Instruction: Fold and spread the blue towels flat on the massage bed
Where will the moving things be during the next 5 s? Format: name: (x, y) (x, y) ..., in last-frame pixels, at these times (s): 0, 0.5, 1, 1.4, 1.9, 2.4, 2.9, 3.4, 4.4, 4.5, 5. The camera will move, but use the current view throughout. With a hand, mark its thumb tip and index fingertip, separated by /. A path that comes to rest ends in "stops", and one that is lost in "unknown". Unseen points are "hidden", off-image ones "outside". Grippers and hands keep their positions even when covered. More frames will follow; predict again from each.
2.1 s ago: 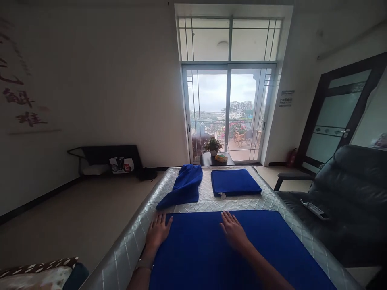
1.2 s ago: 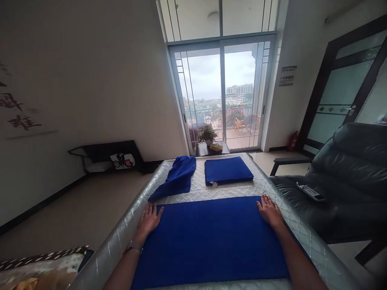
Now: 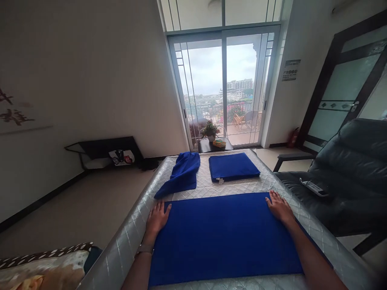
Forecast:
left hand: (170, 206)/(162, 200) (170, 205)/(162, 200) (170, 206)/(163, 201) (170, 206)/(163, 201) (170, 205)/(162, 200) (170, 206)/(162, 200) (169, 206)/(162, 200) (170, 206)/(162, 200) (224, 240)/(221, 219) (235, 254)/(231, 230) (154, 266)/(153, 249)
right hand: (267, 199)/(270, 191) (245, 201)/(244, 192) (236, 204)/(238, 195) (270, 202)/(273, 193) (264, 200)/(266, 192) (228, 215)/(231, 203) (279, 210)/(281, 201) (217, 234)/(219, 217) (286, 235)/(288, 221) stops

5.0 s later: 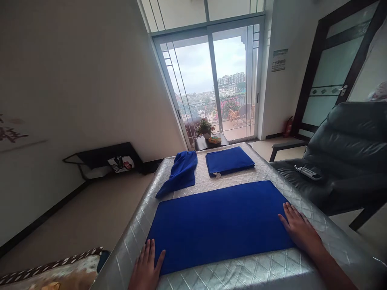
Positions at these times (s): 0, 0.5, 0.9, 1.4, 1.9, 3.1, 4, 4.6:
left hand: (161, 258)/(159, 244) (162, 259)/(162, 245) (160, 261)/(164, 247) (198, 240)/(192, 224) (193, 232)/(186, 219) (164, 240)/(157, 231) (179, 202)/(172, 197) (173, 203)/(165, 198)
right hand: (280, 218)/(283, 205) (232, 223)/(232, 209) (230, 223)/(232, 208) (276, 217)/(279, 203) (275, 218)/(279, 204) (264, 198)/(269, 188) (265, 197)/(269, 188) (221, 197)/(223, 189)

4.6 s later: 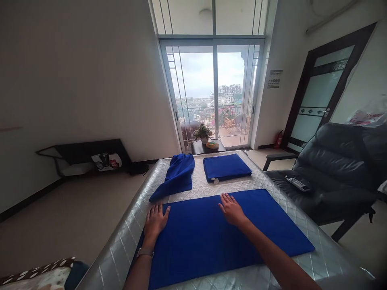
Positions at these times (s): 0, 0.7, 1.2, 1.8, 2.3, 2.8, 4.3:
left hand: (169, 208)/(159, 202) (168, 208)/(159, 203) (174, 207)/(174, 199) (198, 207)/(195, 198) (166, 209)/(158, 203) (165, 208)/(158, 203) (180, 207)/(174, 200)
right hand: (220, 203)/(222, 195) (260, 197)/(263, 190) (259, 197)/(262, 190) (260, 196)/(263, 189) (260, 196)/(263, 189) (211, 205)/(212, 196) (257, 196)/(259, 189)

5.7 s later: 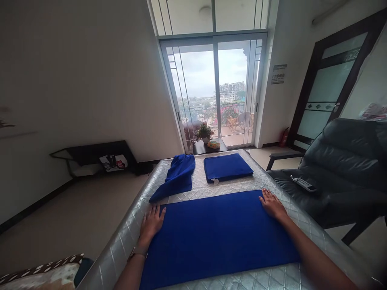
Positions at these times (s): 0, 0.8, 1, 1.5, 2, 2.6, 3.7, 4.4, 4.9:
left hand: (163, 210)/(157, 204) (188, 207)/(184, 200) (165, 209)/(157, 204) (165, 209)/(156, 204) (164, 209)/(156, 204) (197, 207)/(191, 199) (165, 207)/(159, 202) (164, 208)/(158, 203) (169, 210)/(170, 205)

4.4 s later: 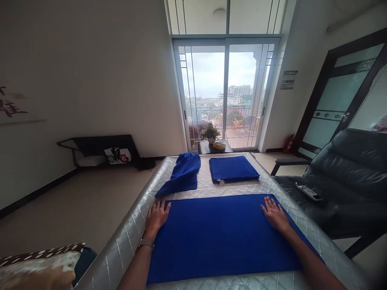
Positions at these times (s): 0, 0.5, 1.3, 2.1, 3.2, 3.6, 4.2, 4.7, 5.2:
left hand: (169, 205)/(163, 199) (175, 207)/(176, 202) (167, 238)/(159, 225) (157, 247)/(154, 234) (155, 246)/(148, 232) (155, 246)/(148, 232) (154, 247)/(147, 233) (173, 250)/(170, 232) (221, 254)/(216, 232)
right hand: (261, 208)/(264, 199) (268, 206)/(272, 198) (271, 205)/(273, 198) (224, 243)/(224, 226) (253, 244)/(251, 226) (253, 243)/(252, 225) (252, 244)/(252, 226) (249, 247)/(247, 230) (226, 249)/(226, 231)

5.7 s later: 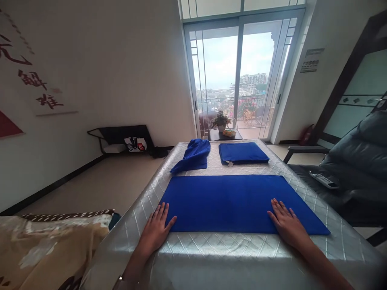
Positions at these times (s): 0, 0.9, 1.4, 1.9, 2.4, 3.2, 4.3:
left hand: (174, 218)/(167, 204) (176, 218)/(168, 204) (173, 220)/(170, 206) (175, 214)/(169, 204) (227, 202)/(221, 191) (170, 202)/(170, 197) (177, 200)/(170, 191)
right hand: (271, 216)/(270, 204) (268, 208)/(269, 198) (246, 205)/(249, 194) (288, 206)/(291, 196) (287, 206)/(291, 196) (286, 206)/(290, 196) (292, 208)/(294, 198)

